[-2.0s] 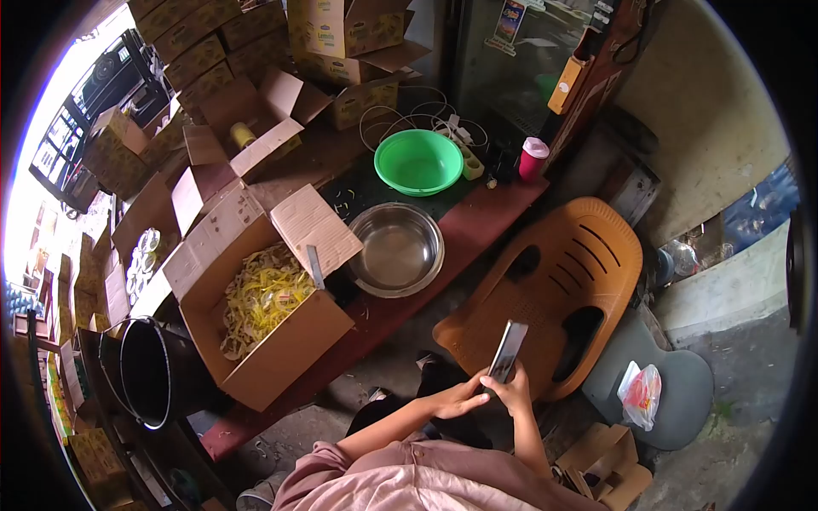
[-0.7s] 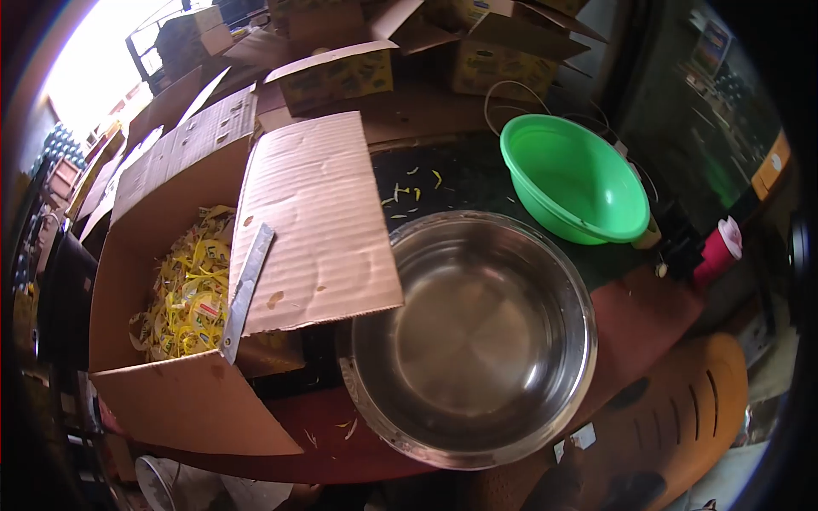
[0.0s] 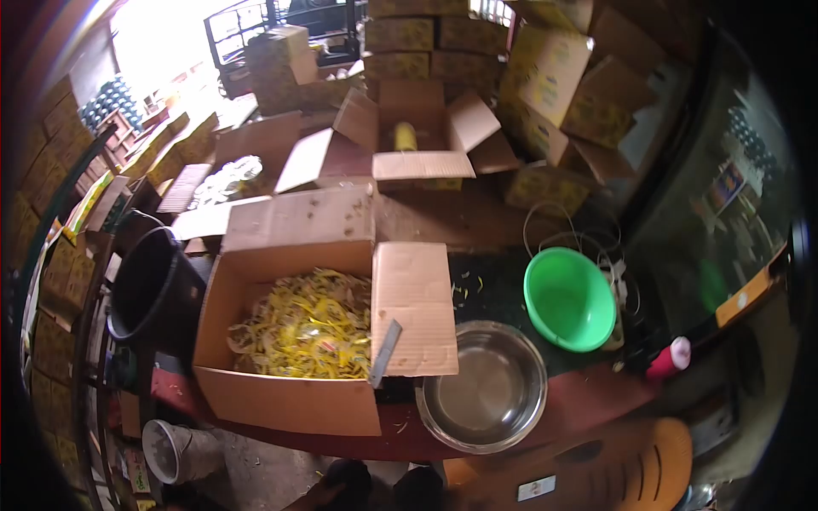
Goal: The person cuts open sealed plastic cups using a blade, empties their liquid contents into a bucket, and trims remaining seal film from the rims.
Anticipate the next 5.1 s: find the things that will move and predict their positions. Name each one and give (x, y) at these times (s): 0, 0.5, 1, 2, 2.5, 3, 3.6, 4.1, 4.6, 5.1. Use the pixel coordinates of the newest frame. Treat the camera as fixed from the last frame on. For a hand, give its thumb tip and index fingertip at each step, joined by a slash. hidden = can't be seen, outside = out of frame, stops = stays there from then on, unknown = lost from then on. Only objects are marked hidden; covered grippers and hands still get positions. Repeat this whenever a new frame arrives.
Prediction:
flat metal blade: (385, 353) (385, 353) (385, 353) (389, 360) (380, 354) (257, 317) (223, 305) (272, 291) (286, 288) (244, 309)
plastic lemon drink cup with yellow rim: hidden (248, 170) (248, 170) (248, 170) (248, 170) (248, 170) (248, 170) (248, 170) (255, 174) (203, 113)
left hand: (346, 484)/(330, 473) (313, 488)/(309, 484) (177, 439)/(189, 435) (202, 388)/(201, 369) (174, 369)/(171, 355) (98, 334)/(92, 331) (194, 165)/(192, 162) (254, 182)/(241, 163) (258, 187)/(247, 165) (196, 88)/(187, 108)
right hand: (462, 494)/(473, 483) (420, 505)/(417, 485) (258, 466)/(250, 424) (379, 382)/(408, 380) (373, 384)/(382, 377) (255, 347)/(259, 341) (214, 332)/(243, 309) (262, 318)/(294, 299) (275, 312)/(305, 302) (234, 342)/(265, 317)

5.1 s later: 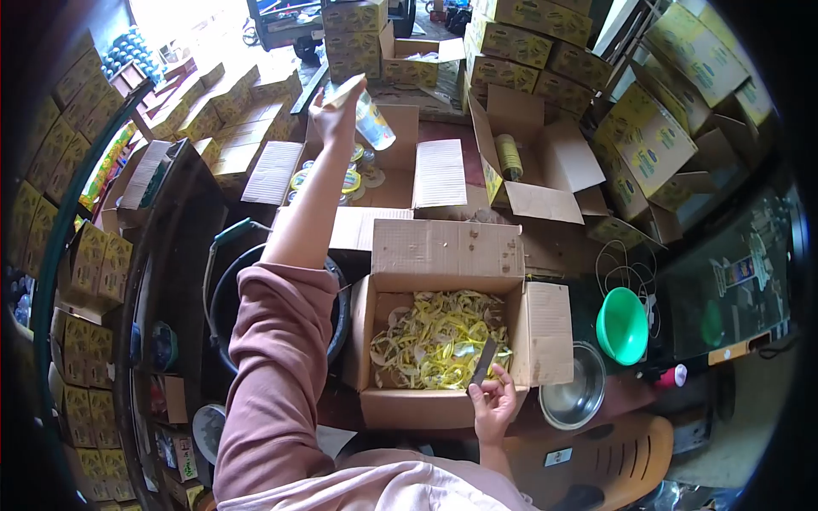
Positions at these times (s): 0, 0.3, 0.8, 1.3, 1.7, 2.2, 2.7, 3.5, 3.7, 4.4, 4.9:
flat metal blade: (483, 363) (499, 382) (538, 383) (546, 373) (502, 374) (495, 355) (371, 345) (255, 345) (255, 343) (255, 342) (265, 348)
plastic lemon drink cup with yellow rim: (362, 114) (362, 95) (415, 351) (434, 388) (437, 379) (339, 372) (238, 339) (266, 339) stops
left hand: (362, 82)/(321, 94) (346, 19)/(369, 49) (434, 354)/(395, 301) (456, 399)/(404, 355) (458, 392)/(388, 335) (269, 373)/(312, 318) (265, 345)/(238, 319) (291, 345)/(256, 321) stops
right hand: (470, 387)/(494, 365) (482, 407)/(505, 387) (519, 410)/(541, 387) (533, 397)/(543, 382) (514, 395)/(522, 373) (500, 386)/(511, 354) (389, 373)/(384, 344) (283, 362)/(261, 345) (283, 362)/(262, 346) (283, 360)/(262, 346) (307, 373)/(284, 357)

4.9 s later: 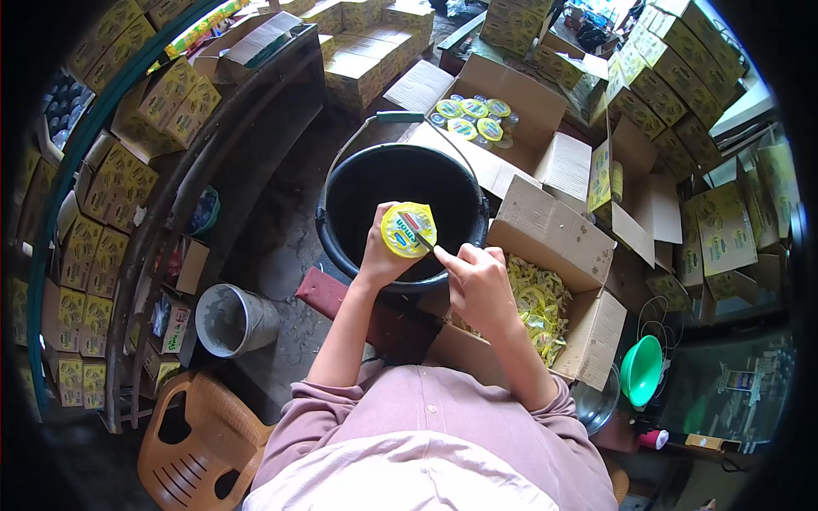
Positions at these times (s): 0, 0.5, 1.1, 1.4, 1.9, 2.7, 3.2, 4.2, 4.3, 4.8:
flat metal blade: (419, 238) (448, 236) (426, 228) (423, 225) (422, 227) (423, 230) (435, 230) (527, 316) (529, 315) (539, 312)
plastic lemon drink cup with yellow rim: (408, 230) (407, 230) (415, 231) (417, 232) (418, 232) (418, 231) (419, 229) (369, 218) (366, 212) (359, 199)
left hand: (433, 247)/(405, 207) (425, 250)/(406, 208) (430, 257)/(421, 212) (429, 259)/(423, 214) (432, 258)/(425, 213) (431, 255)/(424, 211) (431, 250)/(422, 210) (392, 237)/(393, 221) (384, 234)/(388, 221) (377, 224)/(386, 190)
right hand: (455, 279)/(439, 254) (481, 266)/(462, 247) (464, 243)/(437, 231) (460, 241)/(434, 229) (458, 244)/(432, 234) (457, 239)/(431, 235) (481, 238)/(456, 235) (533, 333)/(537, 317) (537, 333)/(542, 315) (542, 330)/(555, 311)

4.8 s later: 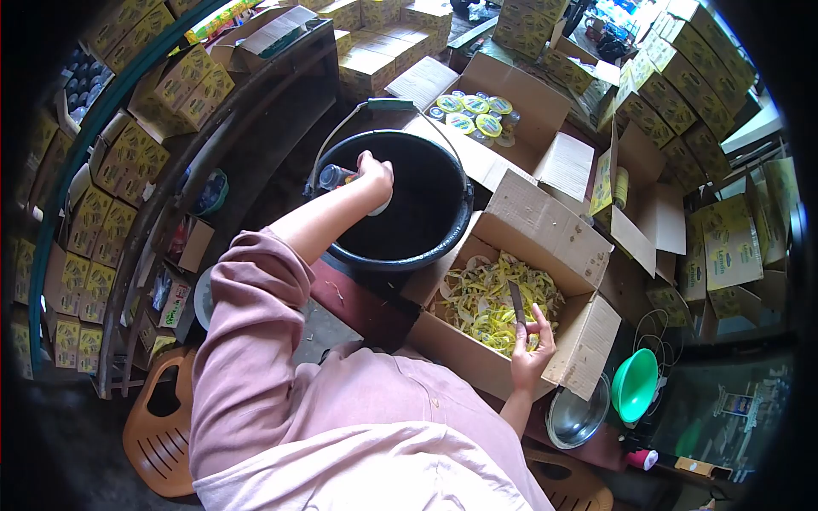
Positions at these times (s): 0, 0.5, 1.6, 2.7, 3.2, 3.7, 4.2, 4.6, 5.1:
flat metal blade: (518, 305) (514, 312) (511, 322) (515, 298) (477, 218) (429, 201) (423, 199) (409, 190) (413, 183)
plastic lemon drink cup with yellow rim: (348, 183) (355, 222) (372, 223) (382, 220) (398, 204) (401, 205) (401, 201) stops
left hand: (362, 207)/(374, 176) (363, 241)/(373, 224) (366, 254)/(362, 236) (378, 236)/(374, 216) (416, 224)/(393, 187) (407, 225)/(393, 186) (408, 221)/(392, 184) stops
right hand: (520, 326)/(534, 305) (518, 334)/(528, 316) (511, 346)/(524, 331) (511, 323)/(525, 309) (476, 246)/(481, 232) (459, 211)/(445, 202) (450, 208)/(438, 199) (441, 204)/(424, 186) (436, 193)/(424, 166)

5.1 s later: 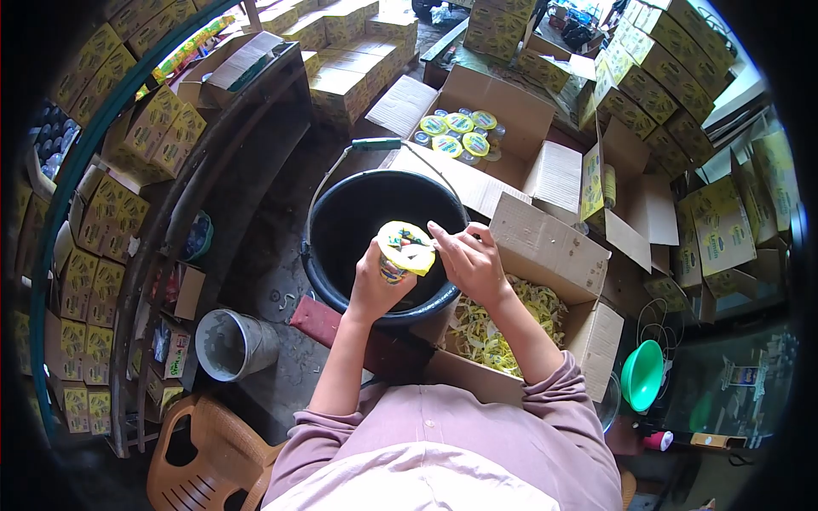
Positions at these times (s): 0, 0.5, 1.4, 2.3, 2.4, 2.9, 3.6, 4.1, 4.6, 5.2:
flat metal blade: (421, 240) (433, 250) (440, 263) (440, 258) (438, 257) (434, 258) (454, 250) (457, 252) (441, 253) (423, 247)
plastic lemon drink cup with yellow rim: (404, 252) (409, 254) (425, 274) (427, 262) (426, 260) (425, 261) (426, 267) (424, 274) (409, 281) (416, 253)
left hand: (415, 271)/(396, 241) (425, 273)/(402, 237) (432, 307)/(432, 261) (438, 276)/(418, 241) (440, 277)/(420, 242) (435, 280)/(426, 245) (436, 297)/(439, 260) (431, 306)/(440, 270) (413, 305)/(441, 270) (430, 275)/(420, 234)
right hand: (444, 246)/(432, 223) (471, 247)/(458, 222) (472, 259)/(459, 233) (467, 258)/(455, 240) (467, 257)/(453, 240) (462, 257)/(451, 232) (464, 260)/(452, 234) (463, 258)/(451, 233) (451, 248)/(437, 221) (456, 243)/(440, 210)

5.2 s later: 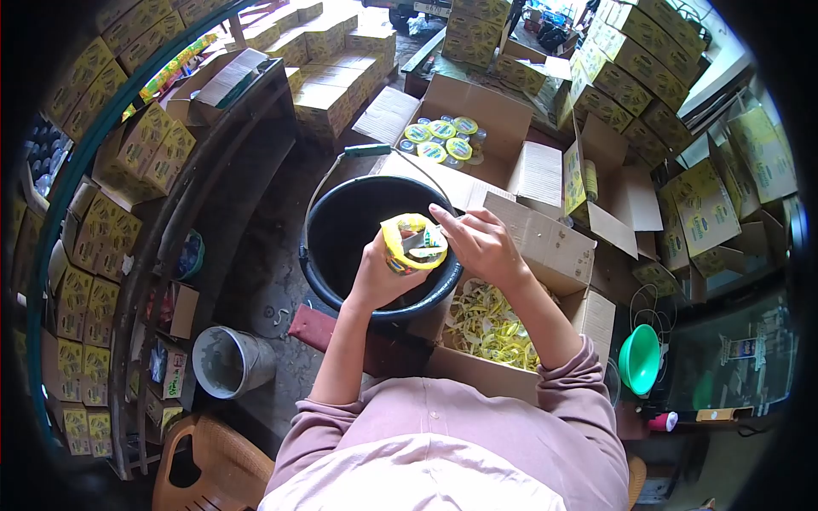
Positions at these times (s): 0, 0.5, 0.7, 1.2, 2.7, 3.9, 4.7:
flat metal blade: (419, 239) (436, 232) (439, 230) (438, 222) (432, 244) (478, 283) (563, 301)
plastic lemon drink cup with yellow rim: (412, 248) (413, 255) (412, 259) (409, 262) (417, 273) (452, 317) (515, 301)
left hand: (427, 267)/(414, 230) (428, 279)/(429, 250) (424, 288)/(432, 264) (405, 278)/(433, 245) (422, 302)/(440, 270) (427, 317)/(479, 327) (523, 326)/(520, 277)
right hand: (449, 234)/(433, 203) (451, 241)/(430, 210) (449, 239)/(428, 211) (445, 233)/(428, 203) (448, 244)/(431, 215) (501, 279)/(496, 278) (558, 320)/(562, 308)

